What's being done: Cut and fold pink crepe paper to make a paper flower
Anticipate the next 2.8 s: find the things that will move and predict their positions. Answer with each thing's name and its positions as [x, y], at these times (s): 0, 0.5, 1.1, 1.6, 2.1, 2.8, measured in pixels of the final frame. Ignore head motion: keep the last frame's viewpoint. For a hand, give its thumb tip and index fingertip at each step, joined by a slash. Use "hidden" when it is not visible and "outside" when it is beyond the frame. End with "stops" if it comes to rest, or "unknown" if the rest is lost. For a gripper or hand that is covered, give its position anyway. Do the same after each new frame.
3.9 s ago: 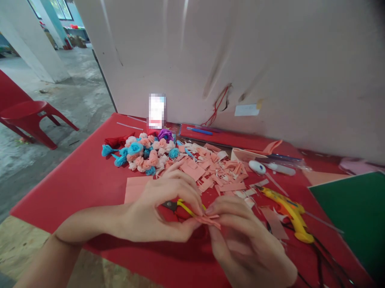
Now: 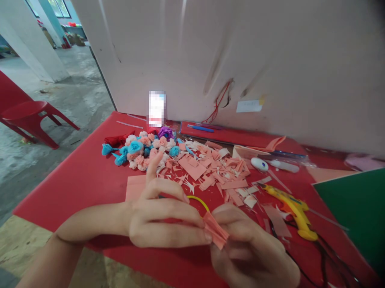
left hand: [194, 231]/[206, 238] [202, 229]/[213, 239] [201, 239]/[212, 248] [201, 226]/[205, 237] [203, 222]/[211, 234] [202, 225]/[208, 235]
right hand: [217, 233]/[225, 243] [215, 227]/[223, 241] [214, 233]/[225, 247] [218, 227]/[225, 243] [217, 229]/[224, 242] [212, 221]/[219, 241]

